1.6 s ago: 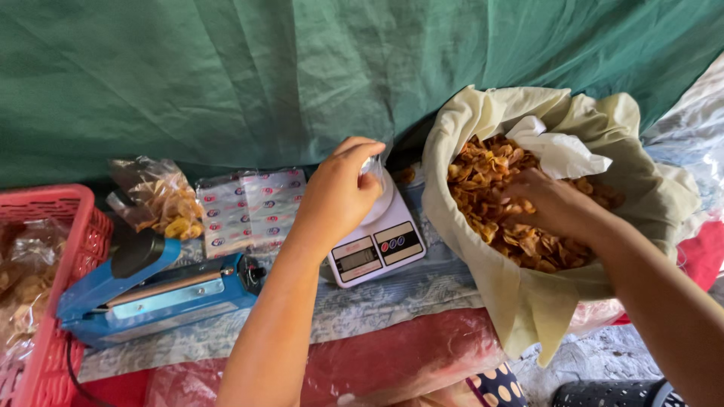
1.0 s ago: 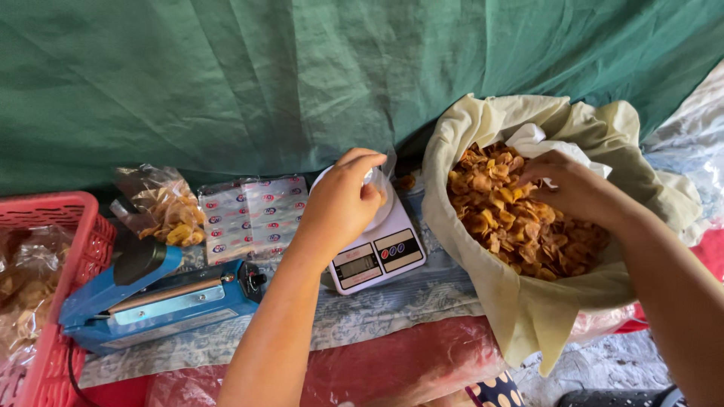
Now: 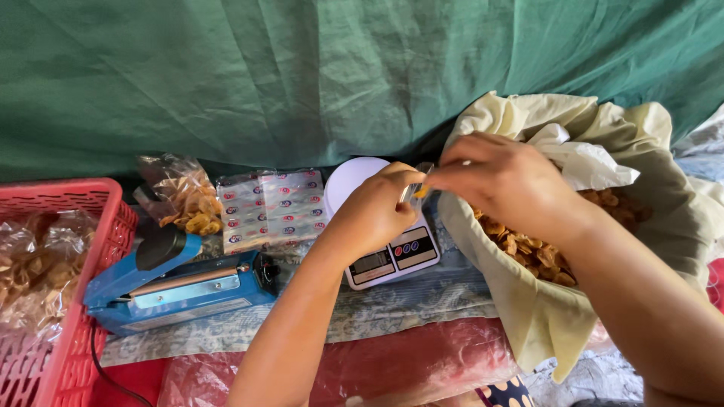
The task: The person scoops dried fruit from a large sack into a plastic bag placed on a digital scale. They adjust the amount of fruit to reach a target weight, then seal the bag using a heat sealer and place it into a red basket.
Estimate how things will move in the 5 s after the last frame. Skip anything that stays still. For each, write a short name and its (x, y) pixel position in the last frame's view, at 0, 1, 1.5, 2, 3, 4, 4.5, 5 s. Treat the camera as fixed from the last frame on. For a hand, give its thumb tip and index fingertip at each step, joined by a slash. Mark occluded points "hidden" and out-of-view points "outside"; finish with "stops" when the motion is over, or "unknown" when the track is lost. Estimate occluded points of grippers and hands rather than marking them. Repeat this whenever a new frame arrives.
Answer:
small clear plastic bag: (414, 194) (416, 192) (414, 188) (416, 188) (411, 205) (404, 203) (412, 204) (395, 187)
left hand: (404, 205)/(422, 176) (400, 205)/(416, 176) (397, 204)/(415, 174) (401, 205)/(417, 177) (408, 215)/(423, 195) (385, 202)/(401, 173) (401, 211)/(418, 183) (385, 196)/(403, 164)
right hand: (455, 194)/(432, 181) (507, 187)/(495, 169) (509, 189)/(501, 173) (505, 193)/(504, 182) (429, 212)/(417, 202) (501, 219)/(499, 215) (442, 203)/(415, 196) (503, 253)/(474, 222)

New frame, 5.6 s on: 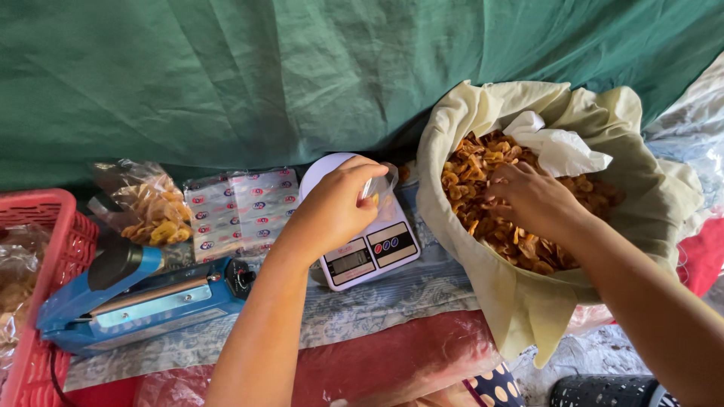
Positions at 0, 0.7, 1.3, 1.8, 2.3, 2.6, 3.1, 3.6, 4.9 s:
small clear plastic bag: (379, 192) (400, 199) (384, 189) (389, 198) (400, 205) (391, 198) (399, 198) (396, 202) (382, 197)
left hand: (370, 200)/(385, 169) (384, 208)/(404, 179) (372, 200)/(389, 168) (375, 207)/(393, 176) (385, 211)/(401, 178) (380, 204)/(399, 174) (382, 207)/(400, 178) (389, 207)/(401, 174) (374, 207)/(391, 171)
right hand: (494, 214)/(484, 194) (487, 193)/(478, 182) (493, 167)/(491, 167) (501, 179)/(494, 170) (435, 186)/(420, 173) (482, 189)/(477, 172) (469, 176)/(461, 166) (421, 201)/(394, 190) (488, 162)/(479, 149)

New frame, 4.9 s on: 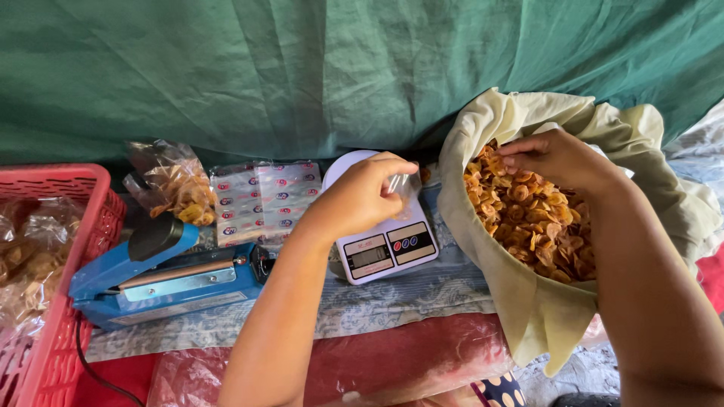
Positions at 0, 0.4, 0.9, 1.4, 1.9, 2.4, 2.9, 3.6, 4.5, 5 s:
small clear plastic bag: (405, 192) (414, 196) (406, 201) (404, 175) (400, 171) (403, 177) (404, 180) (399, 177) stops
left hand: (397, 202)/(415, 168) (409, 213)/(425, 177) (396, 213)/(420, 185) (392, 175)/(403, 158) (380, 168)/(398, 140) (381, 175)/(401, 145) (382, 174)/(403, 146) (377, 175)/(394, 145) stops
right hand: (508, 165)/(498, 153) (477, 167)/(466, 158) (427, 198)/(420, 185) (415, 215)/(411, 209) (515, 236)/(504, 213) (493, 205)/(487, 196) (531, 165)/(525, 162) (537, 161)/(522, 157) (548, 169)/(542, 160) (550, 156)/(539, 151)

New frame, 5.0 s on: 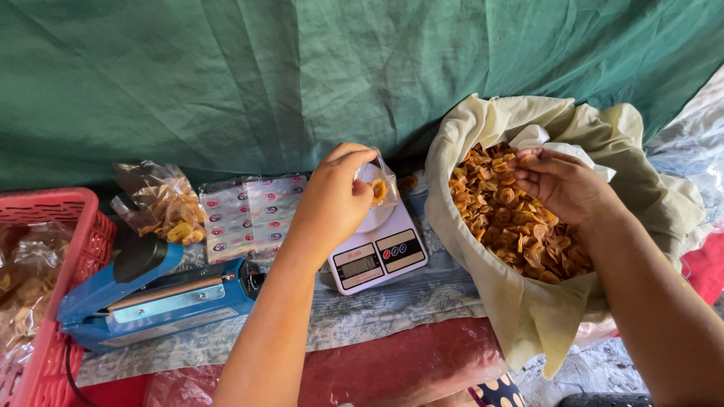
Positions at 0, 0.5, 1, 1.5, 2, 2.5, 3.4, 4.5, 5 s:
small clear plastic bag: (381, 187) (382, 185) (380, 185) (380, 185) (379, 185) (380, 185) (398, 193) (371, 176) (375, 184)
left hand: (358, 184)/(373, 155) (360, 181)/(374, 153) (358, 183)/(375, 153) (359, 181)/(375, 153) (358, 182)/(373, 153) (358, 182)/(374, 153) (381, 200)/(395, 169) (358, 178)/(370, 145) (364, 183)/(377, 155)
right hand: (533, 160)/(523, 156) (535, 162)/(524, 146) (539, 165)/(537, 160) (541, 169)/(534, 161) (533, 164)/(523, 164) (530, 167)/(523, 168) (448, 164)/(439, 165) (468, 194)/(460, 184) (519, 184)/(513, 182)

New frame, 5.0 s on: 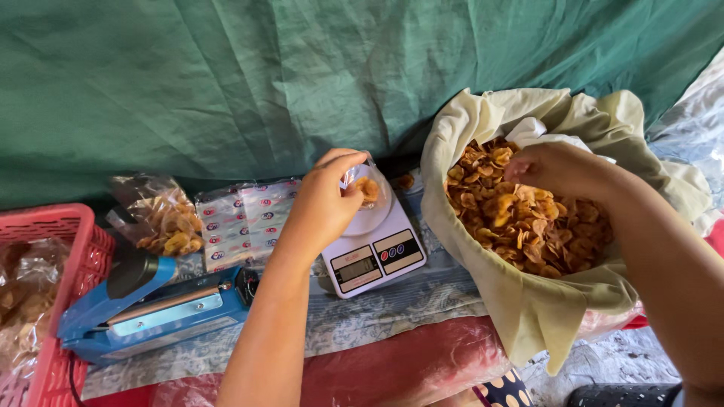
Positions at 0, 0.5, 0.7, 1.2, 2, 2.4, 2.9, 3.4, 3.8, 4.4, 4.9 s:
small clear plastic bag: (363, 187) (376, 188) (388, 194) stops
left hand: (352, 187)/(364, 157) (362, 189)/(374, 160) (374, 195)/(389, 165) stops
right hand: (515, 179)/(509, 177) (491, 209)/(486, 197) (483, 189)/(481, 182) (425, 185)/(419, 174) (491, 210)/(495, 199) (491, 204)/(488, 203) (496, 184)/(488, 174) (494, 185)/(487, 174) (476, 201)/(472, 190) (504, 192)/(499, 174) (517, 193)/(511, 181)

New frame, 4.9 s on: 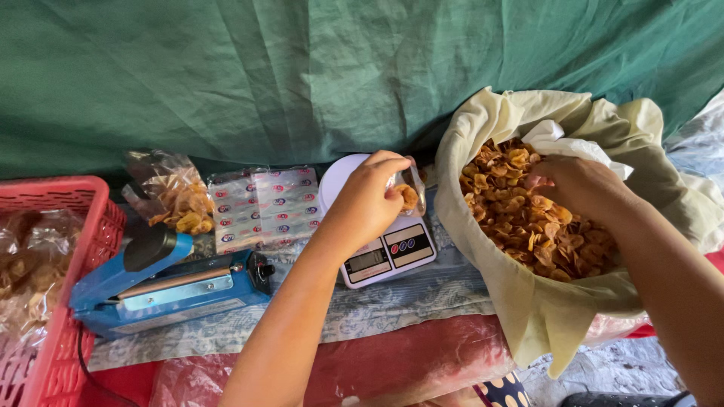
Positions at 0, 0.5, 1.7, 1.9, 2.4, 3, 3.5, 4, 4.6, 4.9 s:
small clear plastic bag: (407, 191) (413, 191) (410, 194) (409, 193) (407, 192) (406, 191) (405, 192) (388, 177) (390, 180) (412, 189)
round dried fruit chip: hidden hidden (433, 175) (433, 157) (487, 138) hidden hidden hidden hidden hidden
left hand: (396, 190)/(410, 163) (397, 193)/(414, 163) (404, 195)/(415, 163) (398, 195)/(408, 167) (396, 192)/(409, 164) (394, 191)/(409, 164) (393, 194)/(407, 165) (371, 174)/(386, 144) (372, 179)/(389, 150) (397, 190)/(413, 158)
right hand: (533, 193)/(528, 181) (454, 179)/(452, 167) (443, 167)/(434, 161) (446, 147)/(436, 144) (502, 129)/(500, 127) (524, 139)/(515, 135) (457, 155)/(446, 146) (471, 141)/(465, 130) (519, 190)/(518, 184) (446, 173)/(443, 162)

